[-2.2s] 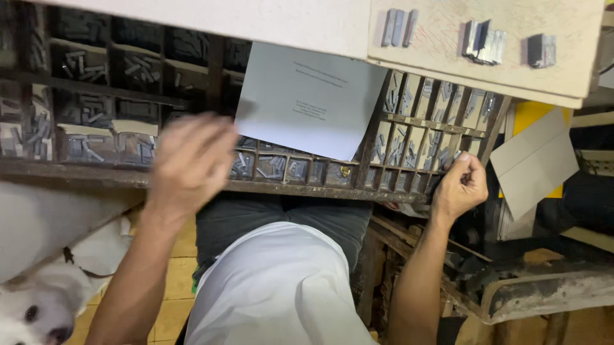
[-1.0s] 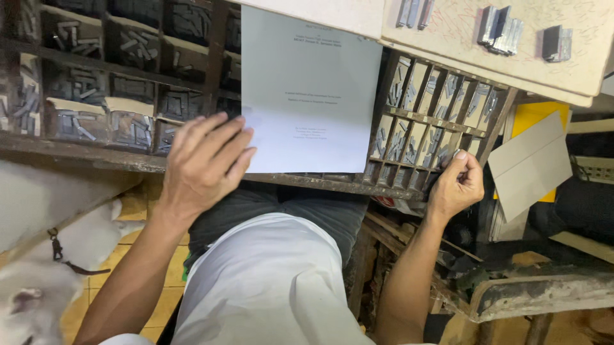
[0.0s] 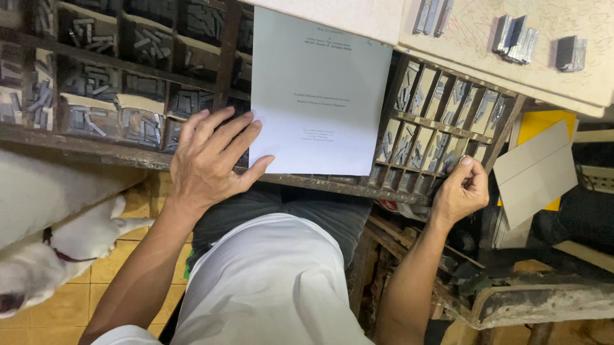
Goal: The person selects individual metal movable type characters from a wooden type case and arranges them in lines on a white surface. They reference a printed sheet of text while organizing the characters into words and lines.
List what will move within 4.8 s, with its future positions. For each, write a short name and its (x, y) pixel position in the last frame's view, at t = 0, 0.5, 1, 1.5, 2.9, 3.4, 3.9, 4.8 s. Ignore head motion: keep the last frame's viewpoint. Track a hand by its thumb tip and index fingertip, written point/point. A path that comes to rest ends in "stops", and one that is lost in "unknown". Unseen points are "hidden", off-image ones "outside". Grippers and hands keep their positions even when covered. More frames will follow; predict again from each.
left hand: (272, 152)/(261, 125) (266, 148)/(265, 120) (264, 142)/(254, 112) (264, 150)/(254, 123) (233, 48)/outside unknown
right hand: (471, 158)/(467, 157) (473, 159)/(468, 158) (472, 153)/(476, 150) (470, 161)/(473, 159) (544, 188)/(538, 171) (432, 207)/(423, 197) (398, 190)/(392, 182) (334, 196)/(310, 201)

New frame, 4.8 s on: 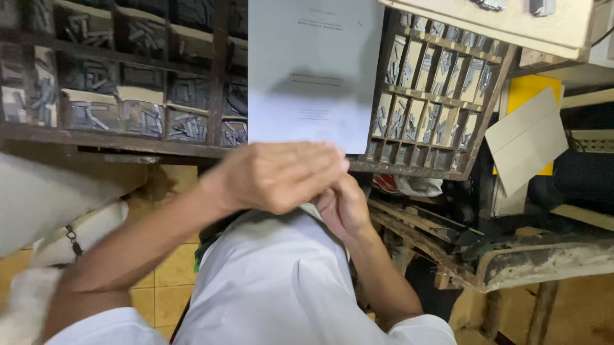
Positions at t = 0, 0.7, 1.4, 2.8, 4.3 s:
printed paper sheet: (313, 71) (313, 68) (314, 66) (320, 83) (311, 26)
left hand: (336, 184)/(346, 171) (311, 152)/(302, 99) (308, 154)/(295, 86) (303, 123)/(300, 79) (303, 119)/(302, 107)
right hand: (331, 167)/(309, 174) (362, 186)/(352, 177) (350, 193)/(343, 183) (359, 197)/(347, 187) (356, 145)/(351, 156)

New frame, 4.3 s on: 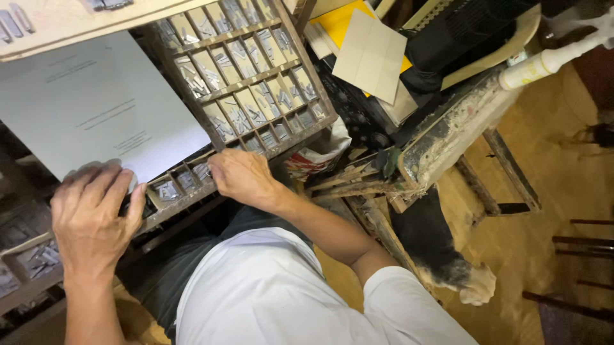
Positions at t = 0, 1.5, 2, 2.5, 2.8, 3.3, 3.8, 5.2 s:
printed paper sheet: (96, 105) (128, 118) stops
right hand: (216, 164)/(224, 174) (248, 148)/(243, 118) (224, 169)/(212, 134) (265, 92)/(262, 82) (263, 95)/(258, 89) (258, 97)/(253, 93) (256, 98)/(250, 91) outside

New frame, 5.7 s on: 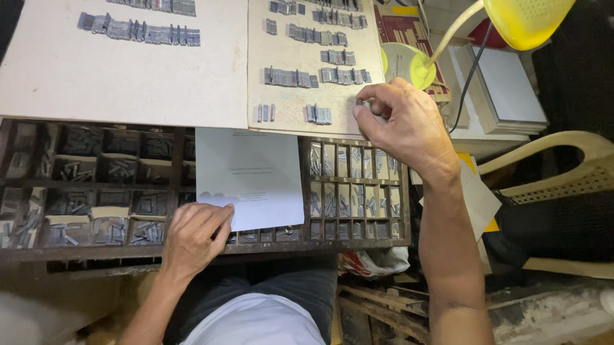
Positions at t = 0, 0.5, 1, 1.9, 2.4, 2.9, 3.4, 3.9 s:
left hand: (227, 217)/(233, 213) (299, 166)/(285, 125) (300, 156)/(296, 108) (188, 222)/(180, 228) (176, 209)/(175, 222) stops
right hand: (358, 113)/(360, 101) (326, 133)/(326, 106) (313, 120)/(311, 110) (370, 213)/(368, 209) (362, 209)/(359, 207) stops

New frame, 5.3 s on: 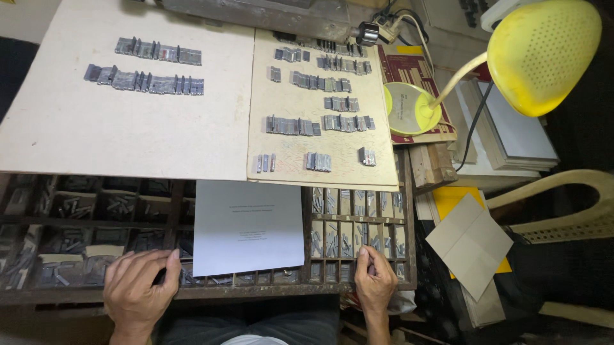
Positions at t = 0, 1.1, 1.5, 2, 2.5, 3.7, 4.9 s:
left hand: (172, 249)/(171, 262) (167, 247)/(168, 262) (172, 250)/(171, 261) (173, 251)/(171, 262) (173, 250)/(170, 263) (169, 251)/(165, 266) (261, 277)/(249, 250)

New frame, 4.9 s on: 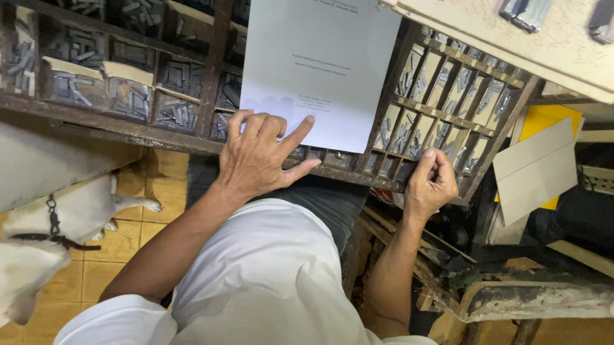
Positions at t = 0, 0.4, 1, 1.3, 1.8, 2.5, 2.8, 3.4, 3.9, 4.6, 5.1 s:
right hand: (432, 150)/(431, 148) (439, 147)/(436, 148) (430, 155)/(428, 150) (431, 157)/(427, 152) (432, 161)/(428, 155) (433, 162)/(431, 156) (434, 163)/(431, 157) (434, 163)/(432, 157) (495, 148)/(505, 131) outside outside

